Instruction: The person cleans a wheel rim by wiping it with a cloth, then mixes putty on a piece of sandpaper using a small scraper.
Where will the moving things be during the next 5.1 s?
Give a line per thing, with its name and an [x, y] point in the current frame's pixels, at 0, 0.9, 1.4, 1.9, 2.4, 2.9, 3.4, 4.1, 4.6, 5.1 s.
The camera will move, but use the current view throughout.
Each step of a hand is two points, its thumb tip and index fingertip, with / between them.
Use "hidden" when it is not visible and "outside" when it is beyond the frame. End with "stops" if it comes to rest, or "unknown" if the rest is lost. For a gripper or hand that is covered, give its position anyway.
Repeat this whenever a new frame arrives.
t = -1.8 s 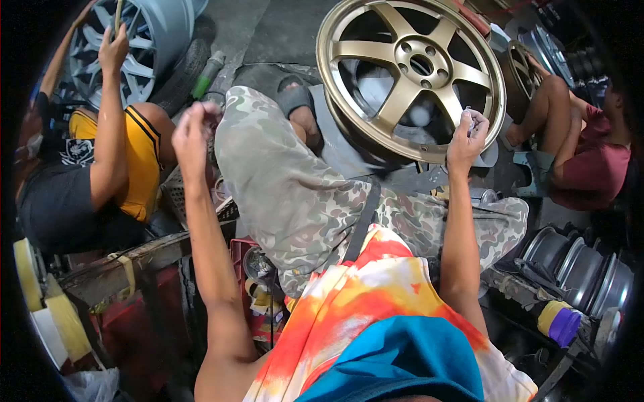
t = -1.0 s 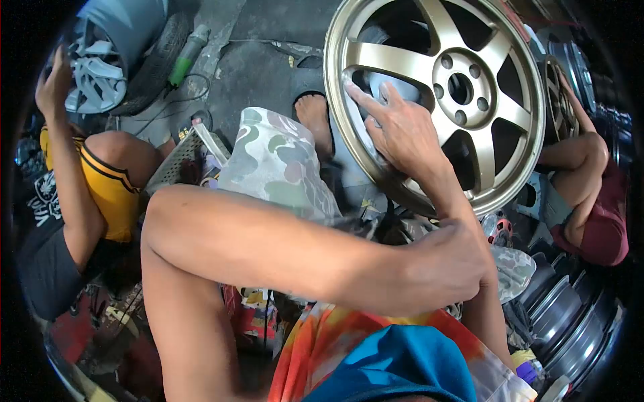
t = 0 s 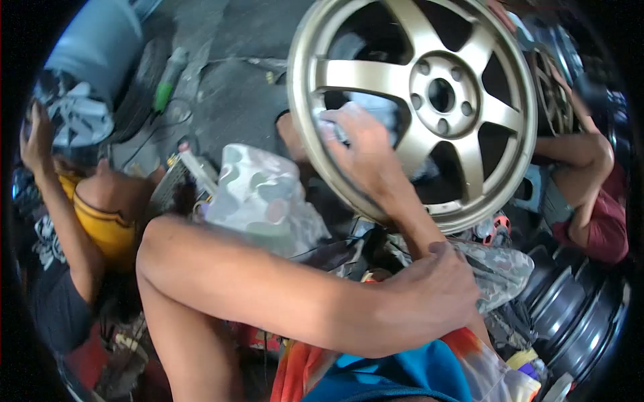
small pale purple cloth: [336, 127] [329, 123] [341, 114] [342, 113] [344, 116] [344, 118] [342, 116] [340, 115] stops
left hand: [434, 305]/[430, 293] [417, 299]/[418, 289] [426, 310]/[426, 296] [417, 305]/[413, 294] [416, 303]/[412, 290] [416, 303]/[415, 288] [413, 306]/[414, 288] [422, 300]/[420, 286] [422, 304]/[421, 289] [418, 299]/[416, 286]
right hand: [326, 131]/[329, 118] [337, 128]/[338, 107] [333, 133]/[325, 110] stops

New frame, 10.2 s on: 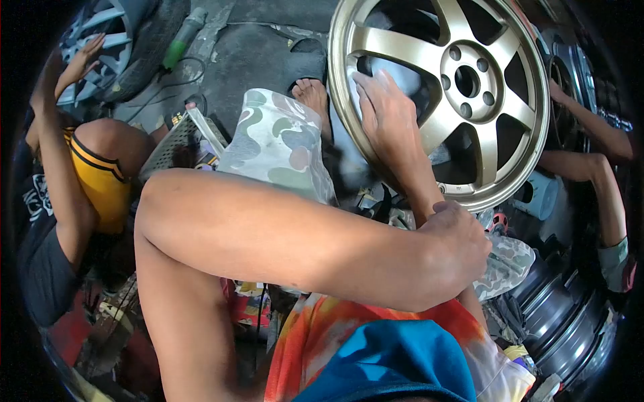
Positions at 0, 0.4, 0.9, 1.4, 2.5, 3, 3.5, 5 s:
small pale purple cloth: [377, 79] [377, 87] [387, 93] [389, 90] [376, 81] [370, 87] [376, 82] [376, 67]
left hand: [440, 266]/[435, 256] [437, 262]/[434, 254] [415, 273]/[415, 251] [430, 280]/[424, 255] [437, 253]/[432, 240] [444, 257]/[444, 241] [439, 261]/[435, 248] [434, 263]/[432, 247]
right hand: [367, 96]/[361, 77] [364, 98]/[356, 80] [388, 101]/[386, 92] [378, 109]/[357, 71] [375, 86]/[377, 69] [362, 84]/[362, 77] [360, 86]/[359, 80] [359, 80]/[356, 70]

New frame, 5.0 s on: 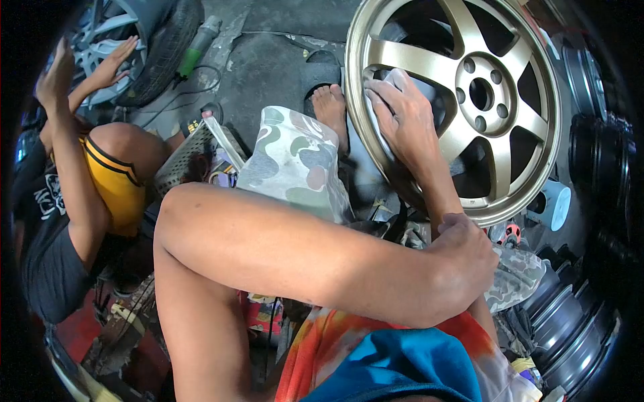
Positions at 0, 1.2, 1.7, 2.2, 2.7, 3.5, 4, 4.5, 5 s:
small pale purple cloth: [392, 82] [390, 80] [396, 83] [395, 85] [392, 86] [392, 84] [399, 96] stops
right hand: [376, 95]/[373, 85] [375, 90]/[373, 81] [378, 97]/[376, 87] [379, 92]/[378, 85] [372, 92]/[370, 84] [374, 92]/[372, 84] [381, 106]/[379, 99] [377, 103]/[377, 97] [376, 102]/[374, 96]

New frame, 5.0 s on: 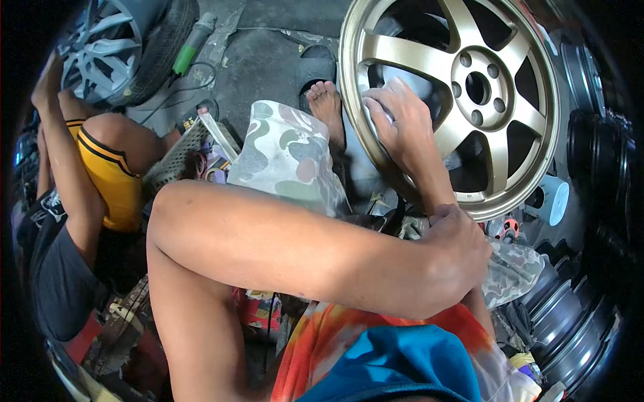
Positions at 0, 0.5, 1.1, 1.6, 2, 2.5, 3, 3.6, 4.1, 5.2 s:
gold six-spoke wheel rim: [478, 87] [478, 87] [478, 87] [478, 87] [478, 87] [481, 93] [497, 91] [543, 134] stops
small pale purple cloth: [390, 89] [450, 117] [529, 168] [553, 203] [553, 200] [533, 188] [557, 152] [579, 188] [590, 217] [459, 180]
left hand: [445, 271]/[444, 254] [431, 282]/[423, 256] [398, 207]/[400, 171] [340, 137]/[374, 106] [355, 147]/[379, 125] [373, 162]/[380, 126] [451, 205]/[447, 181] [565, 191]/[557, 170] [600, 229]/[600, 206] [460, 183]/[460, 175]
right hand: [373, 96]/[370, 90] [430, 109]/[432, 98] [520, 157]/[523, 147] [550, 195]/[552, 189] [548, 192]/[548, 186] [540, 178]/[530, 170] [565, 144]/[558, 143] [592, 192]/[587, 176] [595, 217]/[589, 205] [560, 218]/[551, 211]

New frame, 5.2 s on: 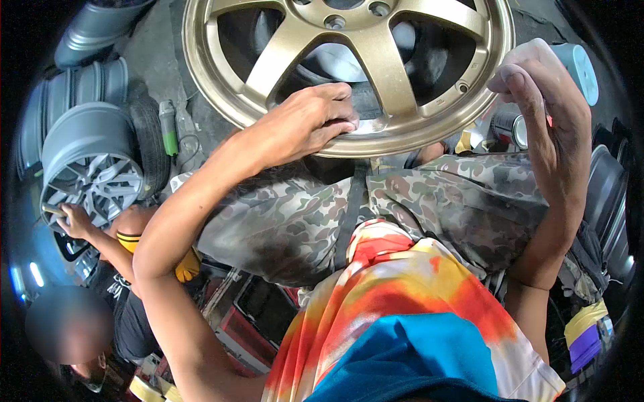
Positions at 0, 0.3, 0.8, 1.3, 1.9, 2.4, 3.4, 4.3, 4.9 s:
small pale purple cloth: [352, 123] [363, 123] [378, 110] [370, 121] [367, 122] [371, 119] [374, 119] [378, 114] [377, 113]
left hand: [351, 126]/[353, 115] [354, 127]/[361, 114] [366, 125]/[372, 114] [362, 121]/[367, 110] [359, 123]/[362, 112] [361, 120]/[366, 110] [359, 127]/[367, 114] stops
right hand: [510, 78]/[502, 77] [508, 68]/[503, 70] [493, 72]/[477, 77] [503, 63]/[487, 80] [502, 69]/[482, 80] [493, 67]/[478, 78] [490, 66]/[483, 85] [489, 62]/[476, 83] [486, 72]/[473, 87]

